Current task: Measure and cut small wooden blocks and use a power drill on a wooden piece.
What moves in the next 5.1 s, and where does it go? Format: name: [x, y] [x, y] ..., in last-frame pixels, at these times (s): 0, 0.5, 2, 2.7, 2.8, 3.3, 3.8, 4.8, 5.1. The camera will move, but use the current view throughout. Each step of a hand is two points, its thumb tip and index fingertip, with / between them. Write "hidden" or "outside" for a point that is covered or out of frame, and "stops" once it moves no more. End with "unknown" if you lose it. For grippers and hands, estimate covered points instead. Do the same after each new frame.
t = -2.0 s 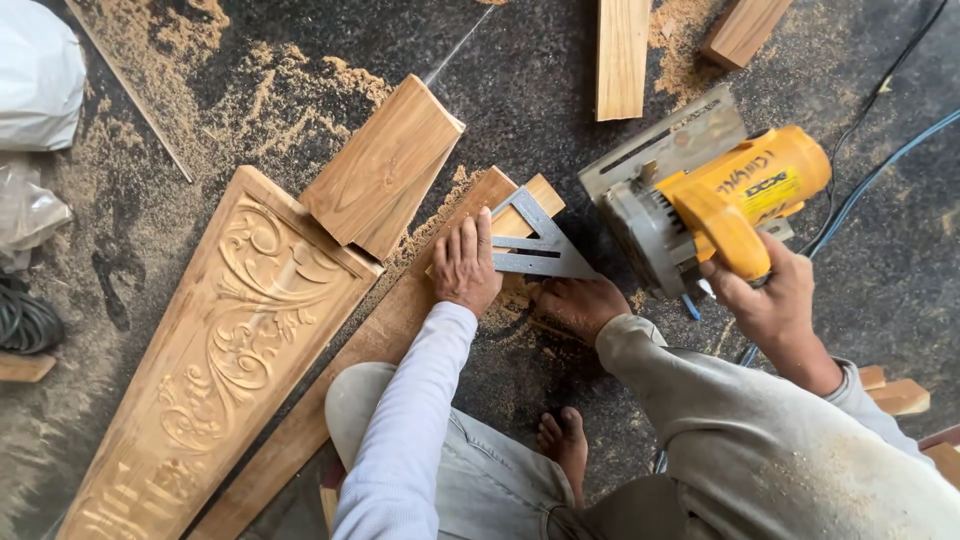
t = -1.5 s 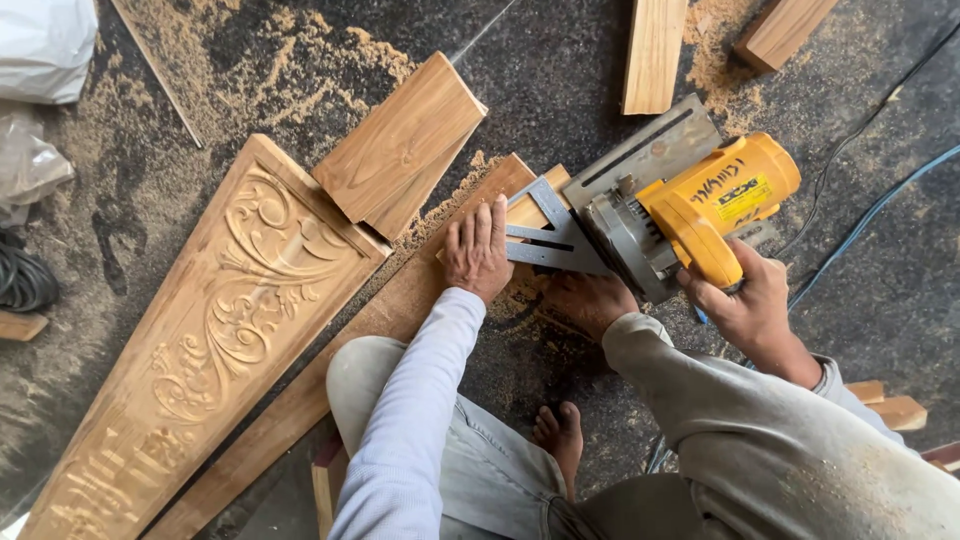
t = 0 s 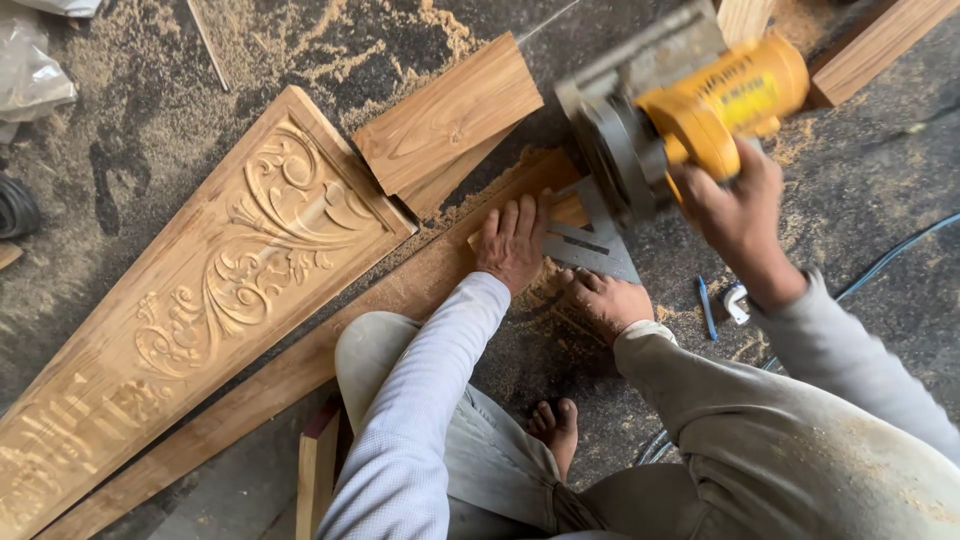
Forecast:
yellow circular saw: [682, 117] [868, 205] hidden hidden hidden hidden hidden [717, 188] [713, 196]
metal speed square: [590, 240] [549, 245] [404, 263] [390, 240] [419, 258] [593, 196] [587, 192] [582, 208] [584, 212]
small light wooden block: [558, 208] [561, 201] [456, 103] [440, 104] stops
small light wooden block: [746, 18] [746, 18] [728, 37] [560, 190] [560, 203] [574, 167] [565, 160] [553, 185] [553, 186]
left hand: [533, 239]/[543, 191] [513, 260]/[494, 196] [448, 149]/[429, 82] [344, 234]/[343, 224] [364, 234]/[367, 225] [554, 209]/[532, 165] [529, 210]/[525, 155] [520, 203]/[532, 167] [522, 207]/[532, 170]
right hand: [593, 296]/[561, 272] [576, 288]/[572, 276] [606, 277]/[595, 246] [567, 208]/[632, 153] [574, 229]/[609, 178] [602, 275]/[590, 242] [601, 275]/[587, 244] [667, 269]/[665, 250] [716, 257]/[734, 246]

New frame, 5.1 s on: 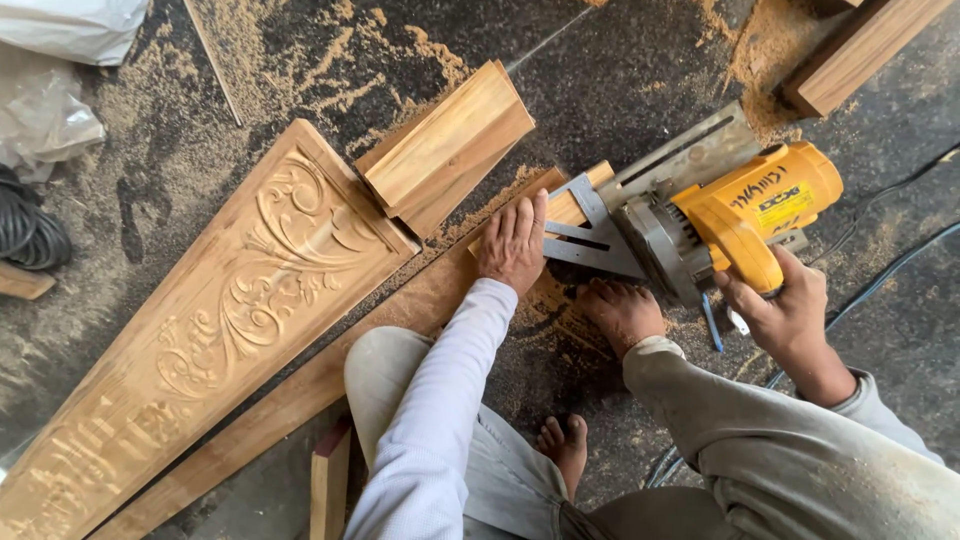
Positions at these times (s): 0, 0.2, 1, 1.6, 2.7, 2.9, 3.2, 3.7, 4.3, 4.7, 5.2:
yellow circular saw: [720, 210] [719, 205] [696, 131] [884, 214] [950, 380] [950, 380] [950, 380] [950, 380] [950, 380] [950, 380] hidden
metal speed square: [588, 233] [588, 234] [597, 236] [478, 251] [337, 283] stops
small light wooden block: [558, 207] [558, 207] [564, 210] [547, 207] [533, 235] [538, 212] [539, 211] [543, 216] [527, 238] stops
white tape measure: [737, 320] [737, 320] [737, 320] [737, 320] [737, 320] [737, 320] [737, 320] [758, 311] [747, 306] [590, 307] [519, 74]
blue pen: [711, 322] [711, 322] [711, 322] [711, 322] [711, 322] [711, 322] [710, 297] [707, 303] [760, 302] [616, 316] [548, 104]
left hand: [528, 227]/[537, 191] [530, 227]/[538, 191] [537, 229]/[546, 192] [456, 268]/[428, 215] [516, 238]/[512, 216] [541, 250]/[504, 214] [541, 256]/[521, 195] [547, 258]/[520, 196] [624, 319]/[617, 296] [590, 307]/[591, 288] [355, 211]/[347, 212]
right hand: [723, 274]/[741, 263] [718, 264]/[735, 251] [696, 176]/[714, 169] [585, 277]/[592, 263] [601, 295]/[586, 272] [604, 293]/[591, 273] [605, 290]/[593, 267] [603, 289]/[591, 268] [727, 313]/[755, 284] [584, 337]/[583, 297] [516, 75]/[520, 77]

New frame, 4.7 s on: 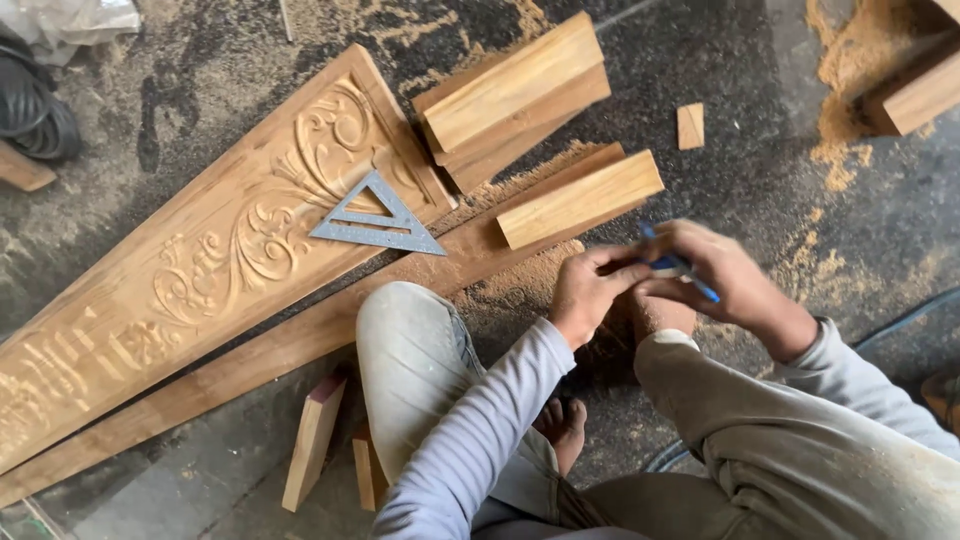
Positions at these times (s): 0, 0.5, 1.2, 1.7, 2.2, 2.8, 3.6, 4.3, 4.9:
metal speed square: [374, 219] [374, 219] [374, 219] [374, 219] [374, 219] [374, 219] [374, 219] [445, 228] [614, 187]
small light wooden block: [579, 199] [579, 199] [579, 199] [579, 199] [579, 199] [579, 199] [579, 199] [579, 199] [598, 155]
white tape measure: [660, 258] outside [649, 35] [674, 147] [678, 150] [675, 151] [683, 172] [736, 284] [774, 365]
blue pen: [684, 272] [669, 36] [686, 74] [681, 167] [697, 168] [695, 168] [708, 189] [728, 344] [728, 344]
left hand: [643, 267]/[644, 250] [412, 132]/[403, 131] [426, 166]/[409, 162] [501, 225]/[479, 220] [504, 222]/[492, 218] [501, 221]/[497, 220] [529, 236]/[515, 226] [416, 188]/[426, 176] [597, 194]/[589, 121]
right hand: [648, 289]/[654, 247] outside/[635, 4] [640, 34]/[640, 37] [648, 174]/[644, 148] [655, 175]/[651, 158] [650, 178]/[653, 161] [680, 187]/[673, 169] [632, 245]/[644, 230] [642, 258]/[630, 231]

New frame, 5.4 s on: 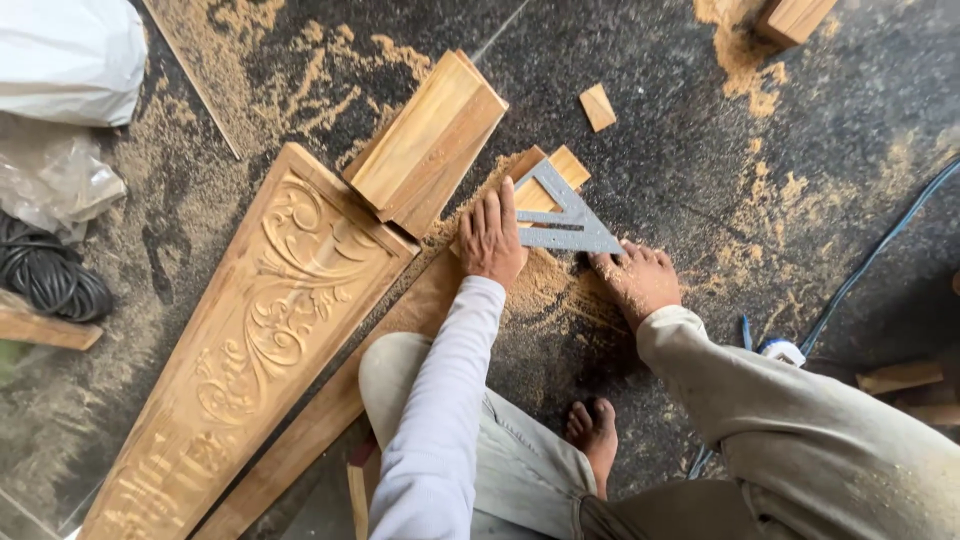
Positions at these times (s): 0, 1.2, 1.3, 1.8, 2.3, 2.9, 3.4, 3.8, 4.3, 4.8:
yellow circular saw: hidden [740, 144] [727, 146] [709, 162] [698, 152] [664, 111] [794, 134] [946, 253] outside outside
metal speed square: [558, 214] [571, 212] [572, 211] [575, 216] [568, 216] [565, 212] [569, 214] [459, 246] [304, 326] [343, 334]
small light wooden block: [537, 189] [543, 192] [543, 193] [543, 198] [539, 200] [536, 198] [540, 192] [518, 229] stops
left hand: [517, 228]/[501, 178] [518, 213]/[518, 178] [518, 213]/[518, 178] [520, 215]/[521, 180] [521, 217]/[519, 181] [522, 217]/[519, 179] [519, 221]/[515, 177] [472, 260]/[400, 211] [336, 351]/[270, 352] [357, 340]/[319, 337]
right hand: [612, 269]/[601, 249] [594, 279]/[588, 254] [594, 280]/[589, 255] [707, 235]/[736, 228] [694, 212]/[721, 205] [658, 153]/[683, 151] [595, 273]/[593, 249] [589, 267]/[583, 244] [593, 259]/[598, 237] [615, 251]/[617, 241]

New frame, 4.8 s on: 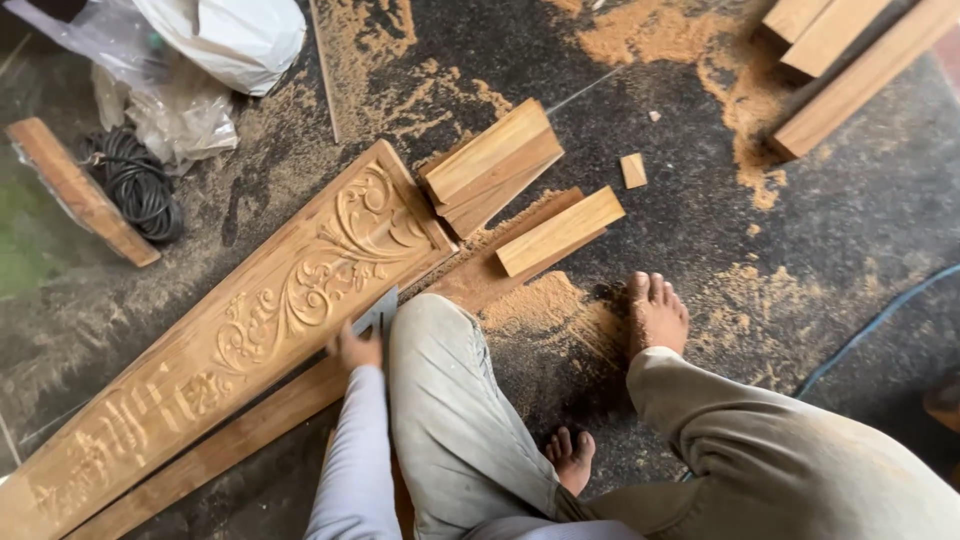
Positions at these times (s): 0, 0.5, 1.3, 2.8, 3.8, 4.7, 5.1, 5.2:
metal speed square: [375, 315] [376, 353] stops
small light wooden block: [486, 153] [509, 151] [509, 160] [600, 206] [591, 209] [513, 163] stops
small light wooden block: [559, 231] [559, 231] [559, 231] [627, 207] [637, 213] [694, 154] [594, 242] [583, 255]
thin wooden offcut: [633, 170] [633, 170] [633, 170] [633, 170] [633, 170] [738, 125] [756, 127] [756, 127]
left hand: [382, 330]/[349, 318] [504, 213]/[485, 128] [518, 219]/[492, 141] [629, 233]/[611, 213] [617, 234]/[579, 211] [516, 213]/[513, 147] [507, 203]/[505, 146] [514, 204]/[504, 148]
right hand: [637, 284]/[639, 281] [646, 303]/[644, 287] [619, 250]/[604, 203] [629, 285]/[643, 225] [635, 288]/[649, 233] [700, 224]/[732, 191] [651, 264]/[644, 220] [642, 261]/[625, 225]

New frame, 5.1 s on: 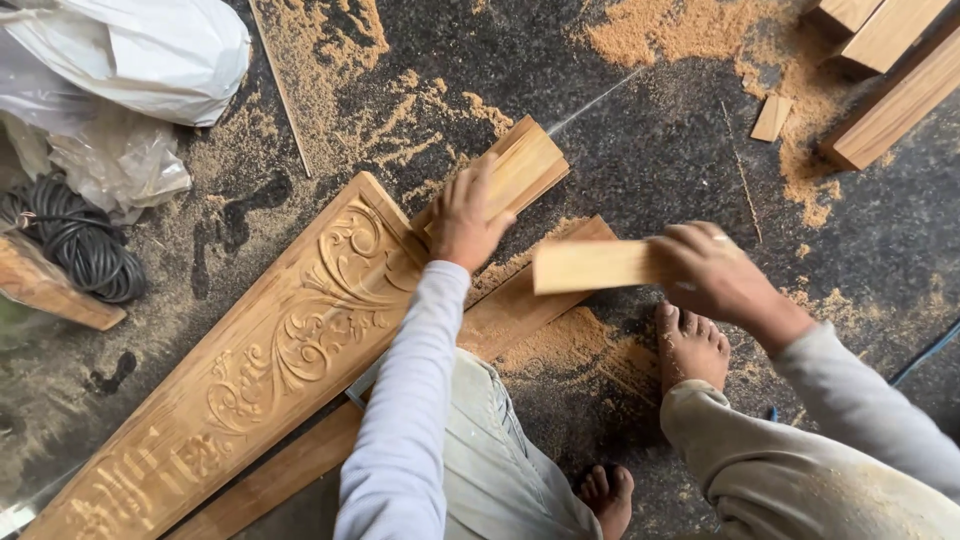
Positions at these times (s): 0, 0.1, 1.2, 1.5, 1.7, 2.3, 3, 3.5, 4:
small light wooden block: [502, 177] [505, 175] [566, 246] [559, 251] [574, 264] [567, 258] [481, 155] [471, 141] [465, 109]
small light wooden block: [603, 266] [591, 280] [580, 279] [580, 270] [574, 252] [567, 243] [476, 141] [467, 129] [462, 98]
left hand: [499, 217]/[491, 158] [507, 219]/[491, 161] [548, 316]/[489, 290] [534, 315]/[486, 290] [527, 298]/[493, 271] [520, 294]/[487, 269] [433, 201]/[403, 182] [486, 156]/[466, 94] [483, 118]/[471, 61]
right hand: [665, 280]/[655, 233] [655, 276]/[635, 239] [638, 264]/[648, 242] [649, 248]/[656, 233] [639, 228]/[648, 210] [629, 221]/[636, 201] [541, 101]/[548, 79] outside outside

